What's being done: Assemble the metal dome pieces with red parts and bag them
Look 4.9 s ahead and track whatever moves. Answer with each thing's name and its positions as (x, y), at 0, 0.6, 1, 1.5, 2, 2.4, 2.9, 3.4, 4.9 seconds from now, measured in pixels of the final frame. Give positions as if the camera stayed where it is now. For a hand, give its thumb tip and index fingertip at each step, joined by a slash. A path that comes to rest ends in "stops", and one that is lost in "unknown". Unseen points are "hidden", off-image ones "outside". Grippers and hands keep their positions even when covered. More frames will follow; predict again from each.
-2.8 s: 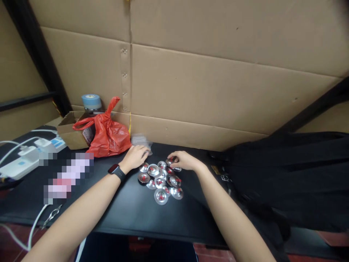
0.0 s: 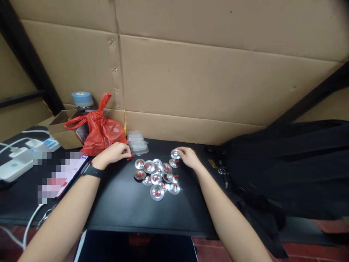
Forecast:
shiny metal dome: hidden hidden hidden hidden (172, 156) (157, 154) (176, 154) (176, 154) hidden
shiny metal dome: (140, 164) (140, 164) (140, 164) (140, 164) (140, 164) (140, 164) (140, 164) (158, 163) (174, 155)
shiny metal dome: hidden (166, 154) (156, 155) (176, 154) hidden hidden hidden hidden hidden
left hand: (133, 156)/(130, 158) (143, 155)/(144, 154) (155, 157)/(156, 157) (133, 156)/(132, 158) (147, 158)/(147, 161) (155, 157)/(157, 159) (140, 162)/(141, 158) (154, 162)/(155, 163) (154, 168)/(153, 169)
right hand: (177, 151)/(174, 151) (168, 156)/(168, 157) (155, 157)/(158, 158) (175, 158)/(174, 154) (165, 163)/(162, 154) (155, 162)/(162, 154) (176, 157)/(177, 154) (150, 171)/(153, 164) (167, 161)/(163, 155)

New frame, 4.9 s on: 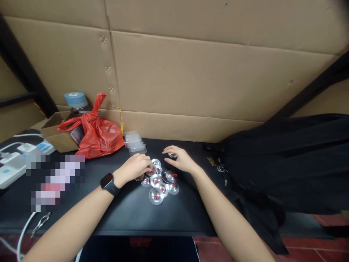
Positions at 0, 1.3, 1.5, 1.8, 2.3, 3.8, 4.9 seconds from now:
shiny metal dome: hidden hidden hidden hidden (156, 164) (153, 154) (172, 153)
shiny metal dome: hidden (153, 162) (153, 158) (152, 151) (163, 146) (172, 153) hidden
left hand: (153, 169)/(151, 170) (151, 158)/(152, 159) (152, 155)/(153, 155) (153, 158)/(154, 153) (142, 155)/(141, 156) (147, 154)/(150, 151) (132, 160)/(132, 162)
right hand: (165, 161)/(161, 155) (148, 169)/(149, 160) (151, 162)/(148, 160) (156, 153)/(150, 155) (161, 150)/(164, 145) (157, 150)/(161, 155) (170, 155)/(173, 152)

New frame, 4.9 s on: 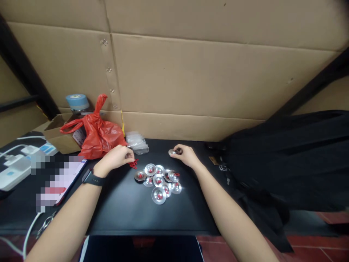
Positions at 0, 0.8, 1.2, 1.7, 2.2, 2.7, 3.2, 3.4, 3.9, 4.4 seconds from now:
shiny metal dome: (148, 181) (148, 181) (148, 181) (148, 181) (148, 181) (148, 181) (148, 181) (148, 181) (149, 178) (137, 163)
shiny metal dome: (151, 170) (151, 170) (151, 170) (152, 168) (155, 155) (150, 154) (174, 165) (184, 169) (215, 195) (203, 191)
shiny metal dome: (140, 176) (151, 159) (173, 149) (172, 152) hidden hidden hidden (172, 153) stops
left hand: (134, 160)/(134, 162) (150, 160)/(150, 161) (135, 158)/(134, 158) (152, 168)/(151, 170) (150, 156)/(152, 155) (148, 153)/(148, 153) (142, 148)/(142, 149) (134, 153)/(134, 154) (148, 185)/(151, 180) (137, 162)/(138, 164)
right hand: (172, 155)/(174, 152) (150, 166)/(149, 156) (173, 147)/(172, 146) (174, 151)/(170, 149) (154, 161)/(151, 153) (160, 163)/(160, 148) (166, 149)/(164, 148) (176, 145)/(173, 145) (207, 187)/(201, 175) (207, 197)/(206, 191)

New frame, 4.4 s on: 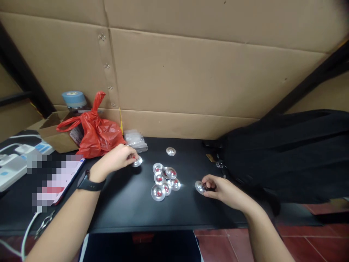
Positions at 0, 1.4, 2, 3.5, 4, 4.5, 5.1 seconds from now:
shiny metal dome: (158, 168) (158, 168) (158, 168) (158, 168) (158, 166) (154, 158) (168, 150)
shiny metal dome: (137, 161) (155, 157) (159, 161) (170, 150) (169, 150) (171, 149) hidden
shiny metal dome: (201, 187) (171, 148) (171, 148) hidden hidden hidden hidden
left hand: (136, 160)/(138, 162) (151, 159)/(154, 153) (157, 161)/(157, 159) (145, 160)/(146, 160) (158, 167)/(157, 170) (153, 157)/(152, 157) (136, 159)/(138, 161)
right hand: (205, 193)/(203, 187) (154, 167)/(153, 152) (153, 171)/(153, 158) (174, 144)/(173, 152) (169, 144)/(172, 147) (152, 164)/(153, 158) (170, 148)/(168, 146)

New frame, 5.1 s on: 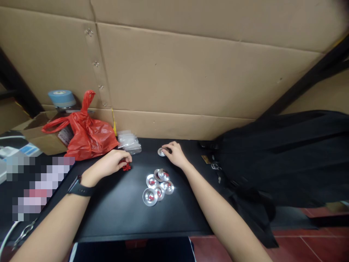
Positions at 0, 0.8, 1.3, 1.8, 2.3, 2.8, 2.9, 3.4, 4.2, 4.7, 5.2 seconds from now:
shiny metal dome: (168, 188) (168, 188) (168, 188) (168, 188) (168, 188) (168, 188) (168, 188) (168, 188) (168, 188) (151, 170) (149, 160)
shiny metal dome: (152, 181) (152, 181) (152, 181) (152, 181) (152, 181) (152, 181) (152, 181) (151, 168) (163, 151) stops
shiny metal dome: (158, 175) (158, 175) (158, 175) (160, 173) (148, 162) (164, 150) (164, 151) (164, 150) hidden hidden hidden
shiny metal dome: (164, 175) (148, 163) (163, 151) (164, 151) (164, 151) hidden hidden hidden hidden hidden hidden
left hand: (127, 162)/(130, 164) (147, 164)/(149, 164) (127, 159)/(127, 161) (137, 161)/(138, 164) (149, 166)/(148, 165) (131, 160)/(131, 162) (141, 167)/(141, 167) (150, 170)/(151, 172) (130, 159)/(130, 160) (145, 171)/(147, 170) (140, 162)/(141, 164)
right hand: (164, 149)/(163, 147) (148, 166)/(150, 162) (162, 155)/(162, 150) (158, 178)/(157, 171) (148, 165)/(152, 167) (163, 154)/(166, 150) (163, 154)/(164, 150) (152, 167)/(149, 158) (163, 157)/(163, 153) (154, 173)/(154, 173) (148, 168)/(150, 158)

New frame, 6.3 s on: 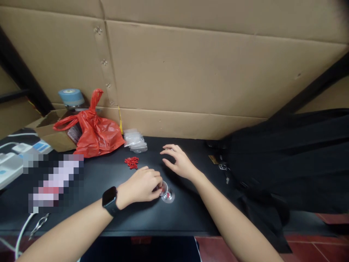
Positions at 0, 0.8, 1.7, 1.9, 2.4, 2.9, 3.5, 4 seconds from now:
shiny metal dome: (162, 188) (156, 162) (169, 150) (169, 149) hidden hidden hidden hidden
shiny metal dome: (168, 196) (168, 196) (169, 196) (166, 188) (158, 163) (163, 156) (169, 150) (169, 152)
small red plastic part: (169, 196) (169, 196) hidden hidden (163, 163) (150, 156) hidden hidden
left hand: (162, 190)/(160, 189) (147, 160)/(148, 161) (170, 197)/(172, 194) (167, 185)/(168, 185) (154, 158)/(156, 156) (146, 156)/(146, 153) (135, 156)/(137, 158) (125, 160)/(125, 156)
right hand: (165, 160)/(161, 155) (158, 162)/(159, 155) (171, 152)/(168, 149) (167, 166)/(165, 163) (159, 168)/(159, 153) (164, 159)/(165, 151) (168, 153)/(168, 148) (171, 159)/(174, 147)

